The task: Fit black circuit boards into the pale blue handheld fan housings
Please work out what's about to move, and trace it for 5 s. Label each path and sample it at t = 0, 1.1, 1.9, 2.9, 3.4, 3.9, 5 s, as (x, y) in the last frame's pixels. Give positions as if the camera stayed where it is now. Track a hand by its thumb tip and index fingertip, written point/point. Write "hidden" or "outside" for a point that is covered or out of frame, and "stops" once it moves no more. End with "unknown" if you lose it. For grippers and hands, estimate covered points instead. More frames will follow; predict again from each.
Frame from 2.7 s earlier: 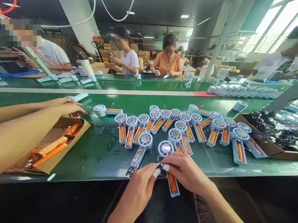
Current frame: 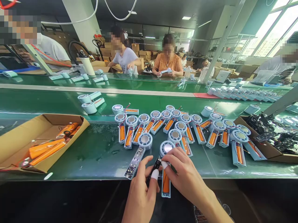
black circuit board: (156, 167) (158, 166) (153, 167) (154, 167) (155, 166) (155, 166) (174, 180)
left hand: (154, 171)/(153, 159) (155, 172)/(161, 163) (148, 175)/(157, 157) (150, 174)/(156, 166) (149, 175)/(156, 163) (147, 177)/(158, 165) unknown
right hand: (167, 162)/(162, 163) (167, 161)/(160, 160) (172, 171)/(163, 169) (164, 164)/(159, 167) (165, 165)/(159, 168) (162, 167)/(154, 164) (171, 167)/(163, 166)

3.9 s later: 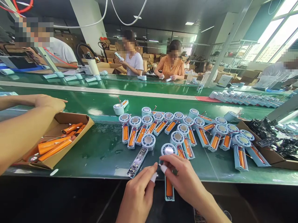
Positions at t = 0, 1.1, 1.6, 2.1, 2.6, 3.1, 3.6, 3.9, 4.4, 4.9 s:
pale blue fan housing: (169, 170) (171, 164) (159, 167) (157, 162) (160, 165) (162, 170) (161, 168) (158, 163) (157, 158) (160, 160)
black circuit board: (158, 166) (177, 180) (178, 172) (169, 179) (162, 186) (166, 177) (170, 181) (169, 176) (164, 174) (162, 172)
right hand: (165, 167)/(157, 164) (174, 167)/(167, 166) (166, 178)/(165, 169) (176, 161)/(171, 164) (165, 197)/(166, 193) (162, 167)/(172, 195) (166, 167)/(169, 190) (165, 183)/(168, 165) (167, 185)/(161, 160) (162, 188)/(166, 160)

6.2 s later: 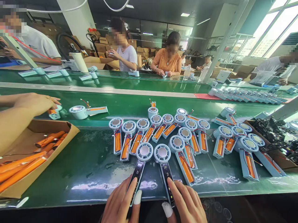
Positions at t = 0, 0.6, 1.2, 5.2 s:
left hand: (132, 193)/(136, 179) (139, 186)/(140, 171) (139, 187)/(140, 171) (127, 170)/(123, 156)
right hand: (172, 201)/(169, 178) (168, 195)/(166, 172) (167, 196)/(165, 172) (145, 186)/(147, 167)

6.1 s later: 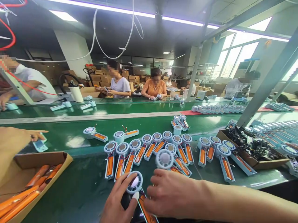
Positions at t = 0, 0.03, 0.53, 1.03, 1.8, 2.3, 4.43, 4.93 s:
pale blue fan housing: (140, 196) (140, 195) (147, 186) (145, 177) (145, 181) stops
pale blue fan housing: (164, 167) (160, 167) (157, 172) stops
pale blue fan housing: (125, 135) (125, 135) (125, 135) (125, 135) (125, 135) (125, 135) (131, 133) (133, 128)
pale blue fan housing: (95, 134) (95, 134) (95, 134) (95, 134) (95, 134) (95, 134) (124, 131) (128, 137)
left hand: (131, 191)/(136, 175) (130, 191)/(136, 175) (141, 183)/(145, 168) (159, 177)/(157, 161) (201, 179)/(197, 163) (207, 172)/(200, 156) (134, 130)/(133, 128) (121, 137)/(137, 132)
right hand: (152, 199)/(156, 202) (151, 203)/(158, 206) (174, 142)/(164, 143) (178, 133)/(177, 129) unknown

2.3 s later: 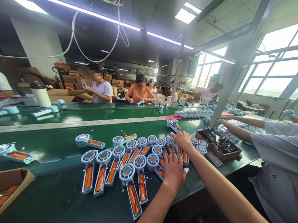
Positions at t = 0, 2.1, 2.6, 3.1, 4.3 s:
pale blue fan housing: (130, 189) (130, 189) (130, 189) (130, 189) (137, 191)
pale blue fan housing: (123, 140) (114, 140) (117, 134) outside (119, 188)
pale blue fan housing: (89, 142) (106, 140) (110, 144) outside (98, 198)
left hand: (186, 170)/(181, 156) (117, 137)/(116, 136) (103, 144)/(122, 138) outside (116, 187)/(113, 177)
right hand: (173, 137)/(176, 134) (173, 160)/(170, 160) (176, 159)/(173, 161) (164, 172)/(159, 172) (146, 210)/(132, 196)

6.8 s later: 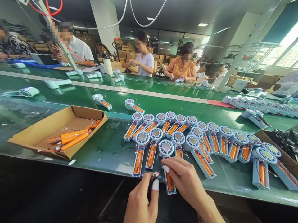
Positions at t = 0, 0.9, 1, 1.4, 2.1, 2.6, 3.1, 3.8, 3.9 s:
black circuit board: (153, 180) (155, 171) (156, 170) (155, 170) (159, 171) (161, 171) (153, 172) (156, 167) (156, 169)
left hand: (154, 182)/(158, 175) (163, 169)/(162, 171) (165, 169)/(163, 175) (161, 171)/(161, 179) (156, 177)/(163, 173) (157, 175)/(165, 177) (154, 174)/(157, 168) (153, 177)/(158, 171) (156, 176)/(161, 172)
right hand: (167, 166)/(160, 164) (168, 171)/(161, 167) (169, 171)/(162, 168) (169, 169)/(163, 171) (166, 168)/(162, 174) (167, 168)/(160, 167) (183, 170)/(178, 167) (165, 164)/(163, 164) (166, 167)/(161, 169)

